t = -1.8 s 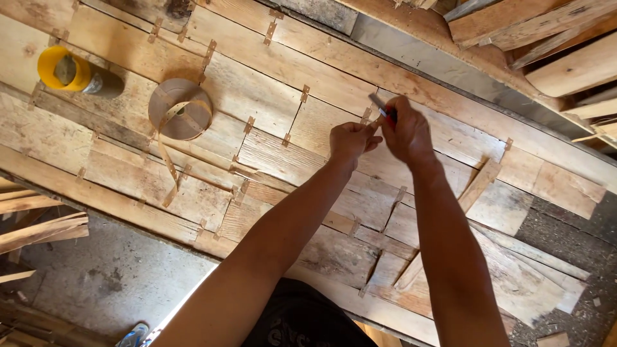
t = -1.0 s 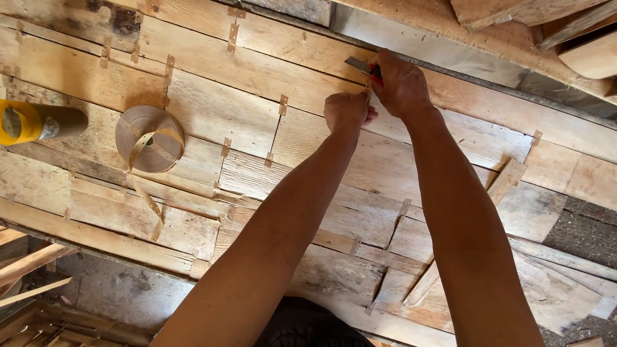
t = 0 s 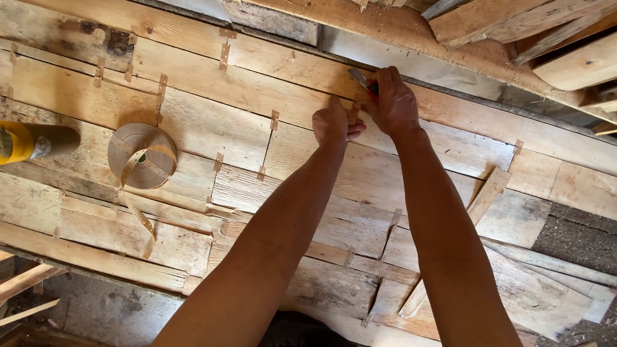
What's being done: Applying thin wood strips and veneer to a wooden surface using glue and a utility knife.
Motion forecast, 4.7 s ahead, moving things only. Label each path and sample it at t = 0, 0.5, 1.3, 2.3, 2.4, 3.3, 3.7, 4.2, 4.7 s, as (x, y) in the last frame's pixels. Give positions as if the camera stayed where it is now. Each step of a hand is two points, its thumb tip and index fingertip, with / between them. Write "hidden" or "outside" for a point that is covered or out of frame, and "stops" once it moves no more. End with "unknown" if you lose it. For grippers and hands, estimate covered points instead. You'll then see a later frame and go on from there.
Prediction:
red utility knife: (371, 88) (384, 110) (379, 108) (389, 263) (372, 278) (301, 338) outside outside outside
short piece of brown paper tape: (355, 110) (356, 107) (353, 107) (349, 246) (349, 261) hidden hidden (280, 343) (261, 335)
left hand: (336, 98)/(350, 114) (357, 109)/(356, 114) (354, 108)/(353, 112) (351, 230)/(354, 231) (342, 260)/(344, 261) (301, 320)/(302, 315) (294, 345)/(302, 330) (279, 345)/(277, 343) (260, 338)/(261, 336)
right hand: (357, 101)/(374, 79) (384, 118)/(384, 101) (380, 115)/(377, 102) (375, 255)/(379, 243) (356, 273)/(359, 258) (299, 339)/(305, 333) outside outside outside

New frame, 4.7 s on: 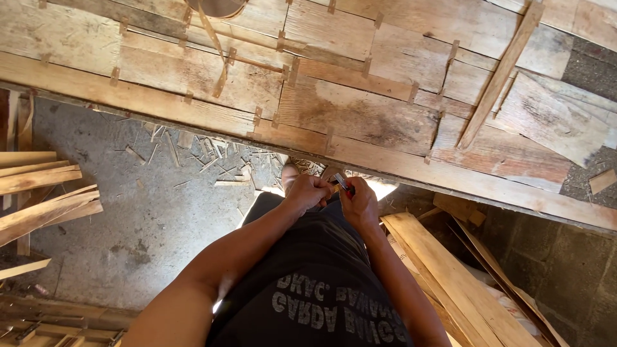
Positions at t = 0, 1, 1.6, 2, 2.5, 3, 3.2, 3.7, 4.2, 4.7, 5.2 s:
red utility knife: (346, 188) (418, 177) (425, 165) (451, 168) (469, 154) (479, 137) (499, 125) (572, 121) (470, 137) (458, 138) (453, 138)
long narrow wood strip: (500, 75) (500, 75) (500, 75) (500, 75) (493, 76) (493, 72) (515, 72) (616, 65) outside stops
short piece of brown paper tape: (332, 189) hidden (350, 168) (396, 156) (415, 160) (414, 158) (418, 155) (414, 147) (430, 143) (441, 129) (437, 131)
left hand: (332, 190)/(331, 192) (330, 182)/(328, 185) (348, 170)/(345, 174) (398, 156)/(389, 160) (413, 160)/(409, 163) (411, 159)/(407, 161) (414, 156)/(410, 158) (412, 148)/(409, 150) (429, 144)/(422, 146) (431, 144)/(429, 139) (436, 146)/(426, 138)
right hand: (341, 187)/(346, 184) (418, 180)/(432, 155) (424, 173)/(449, 142) (444, 168)/(462, 149) (466, 155)/(477, 140) (470, 138)/(499, 130) (489, 126)/(516, 119) (557, 127)/(594, 121) (460, 138)/(463, 137) (445, 141)/(452, 145) (443, 143)/(451, 142)

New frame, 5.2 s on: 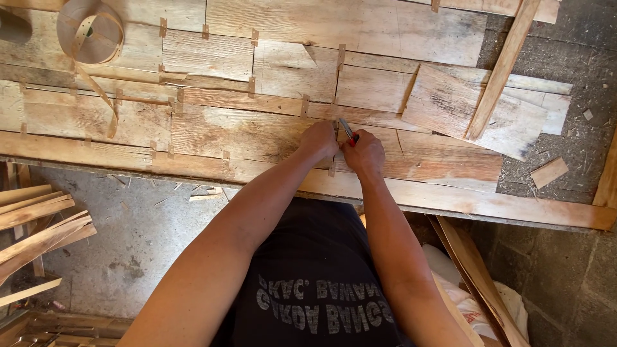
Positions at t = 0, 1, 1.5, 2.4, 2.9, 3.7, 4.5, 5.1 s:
red utility knife: (352, 137) (352, 136) (355, 135) (358, 138) (366, 137) (347, 158) (368, 134) (346, 136)
short piece of brown paper tape: (336, 130) hidden hidden (341, 127) (341, 124) (339, 125) (290, 131) (271, 151)
left hand: (335, 147)/(327, 139) (332, 142)/(332, 135) (333, 144)/(328, 137) (331, 149)/(328, 147) (333, 142)/(328, 147) (327, 146)/(325, 150) (291, 128)/(289, 130) (241, 173)/(246, 174)
right hand: (340, 144)/(353, 141) (345, 146)/(352, 143) (345, 145)/(354, 144) (346, 146)/(356, 144) (348, 142)/(364, 138) (344, 166)/(353, 151) (352, 137)/(370, 135) (333, 142)/(346, 137)

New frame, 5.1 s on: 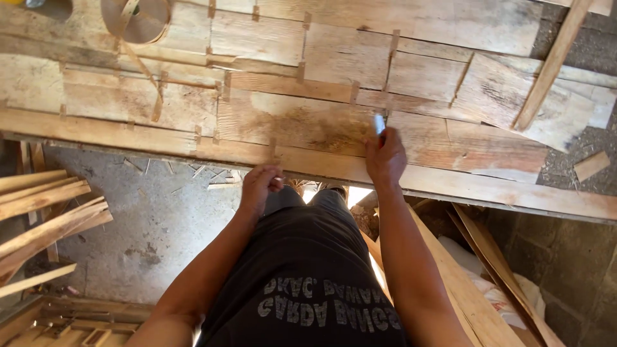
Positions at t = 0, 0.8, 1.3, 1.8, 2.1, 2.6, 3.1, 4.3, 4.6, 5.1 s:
red utility knife: (381, 134) (285, 168) (275, 168) (327, 142) (391, 123) (394, 119) (283, 80) (255, 74) (254, 79) (252, 82)
short piece of brown paper tape: (304, 148) (277, 175) (271, 177) (314, 144) (304, 131) (289, 110) (274, 89) (251, 85) hidden hidden
left hand: (272, 169)/(277, 169) (282, 175)/(281, 177) (277, 175)/(278, 168) (279, 166)/(255, 145) (279, 133)/(254, 111) (273, 115)/(241, 93) (273, 124)/(247, 95) (269, 117)/(247, 91) (264, 112)/(247, 90) (261, 110)/(245, 88)
right hand: (367, 140)/(380, 135) (275, 177)/(281, 174) (269, 172)/(272, 168) (314, 143)/(318, 143) (377, 125)/(382, 126) (381, 121)/(386, 125) (274, 86)/(278, 80) (251, 83)/(258, 76) (248, 87)/(252, 79) (254, 87)/(246, 77)

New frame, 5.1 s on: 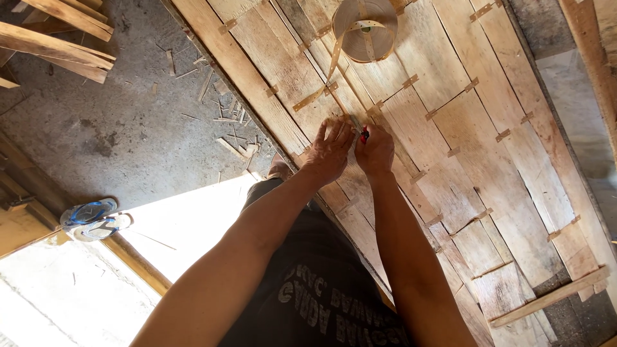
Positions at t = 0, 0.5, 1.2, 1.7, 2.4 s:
red utility knife: (363, 134) (366, 137) (383, 116) (385, 116) (382, 132)
left hand: (346, 155)/(354, 130) (346, 156)/(354, 129) (343, 153)/(352, 127) (340, 157)/(352, 131) (281, 173)/(275, 171)
right hand: (361, 139)/(364, 127) (361, 131)/(375, 115) (359, 123)/(397, 110) (362, 119)/(396, 112) (366, 136)/(386, 125)

